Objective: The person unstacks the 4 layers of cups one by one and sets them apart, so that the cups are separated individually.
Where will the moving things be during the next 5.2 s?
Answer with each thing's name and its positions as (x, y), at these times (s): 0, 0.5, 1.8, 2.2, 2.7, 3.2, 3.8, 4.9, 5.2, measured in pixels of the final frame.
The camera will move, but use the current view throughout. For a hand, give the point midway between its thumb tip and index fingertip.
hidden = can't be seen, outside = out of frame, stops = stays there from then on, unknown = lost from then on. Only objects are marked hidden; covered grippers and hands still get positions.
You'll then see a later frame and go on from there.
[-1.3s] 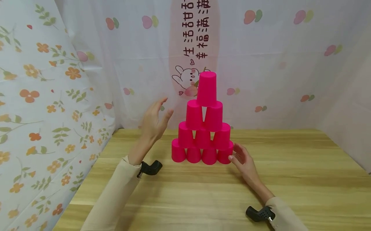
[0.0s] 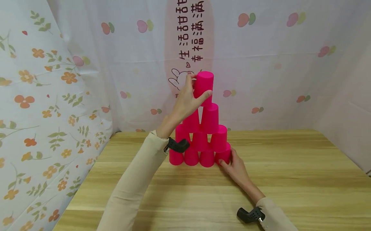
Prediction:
pink plastic cup: (203, 89) (188, 82) (136, 131) (130, 137) (127, 139) (127, 139) (131, 135) stops
pink plastic cup: (192, 121) (192, 121) (192, 121) (192, 121) (192, 121) (192, 121) (192, 121) (190, 115) (183, 110)
left hand: (206, 84) (190, 77) (135, 129) (129, 135) (127, 138) (127, 137) (150, 110) (191, 110) (183, 106)

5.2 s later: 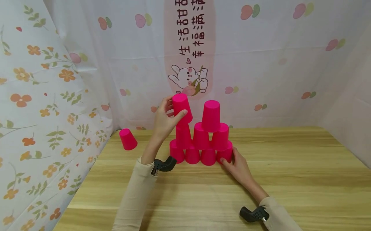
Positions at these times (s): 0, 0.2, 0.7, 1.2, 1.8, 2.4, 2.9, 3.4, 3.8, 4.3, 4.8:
pink plastic cup: (183, 108) (176, 109) (153, 113) (146, 126) (144, 134) (143, 137) (143, 137) (147, 137) stops
left hand: (183, 104) (176, 104) (153, 109) (146, 123) (144, 130) (143, 134) (142, 141) (142, 132) (160, 117) (199, 126) (207, 114)

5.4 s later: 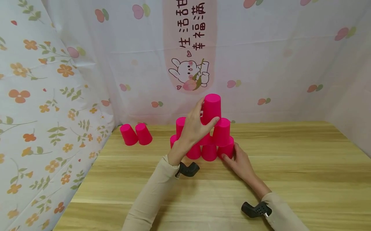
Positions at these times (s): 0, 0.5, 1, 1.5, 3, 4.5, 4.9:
pink plastic cup: (212, 110) (208, 107) (195, 108) (172, 106) (156, 129) (154, 133) (149, 131)
left hand: (214, 107) (211, 106) (198, 105) (174, 105) (157, 129) (159, 140) (166, 141)

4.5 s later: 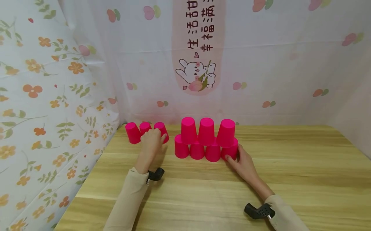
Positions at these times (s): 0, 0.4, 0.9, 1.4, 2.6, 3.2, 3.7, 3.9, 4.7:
pink plastic cup: (189, 130) (189, 130) (189, 130) (190, 131) (168, 125) (171, 129) (171, 133) stops
left hand: (164, 139) (171, 140) (175, 135) (185, 125) (169, 121) (172, 127) (173, 133) (172, 138) (167, 126)

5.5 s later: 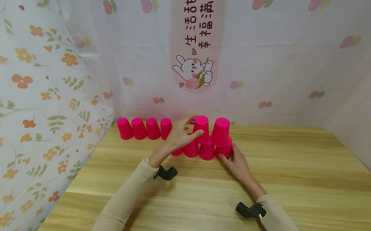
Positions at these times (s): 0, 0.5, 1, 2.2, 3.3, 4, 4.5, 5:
pink plastic cup: (201, 130) (199, 129) (171, 119) (117, 137) stops
left hand: (201, 123) (200, 126) (170, 117) (114, 135) (116, 135) (140, 117) (186, 119) (220, 124)

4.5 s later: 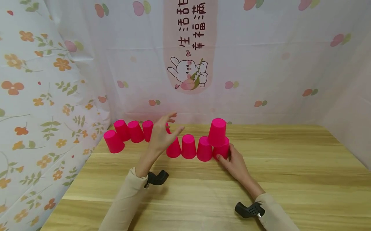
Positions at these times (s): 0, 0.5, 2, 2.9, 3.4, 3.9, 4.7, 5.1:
pink plastic cup: (217, 132) (217, 132) (201, 124) (144, 131) (129, 140) (129, 139) (127, 142) (128, 142)
left hand: (182, 120) (215, 124) (203, 120) (143, 129) (128, 137) stops

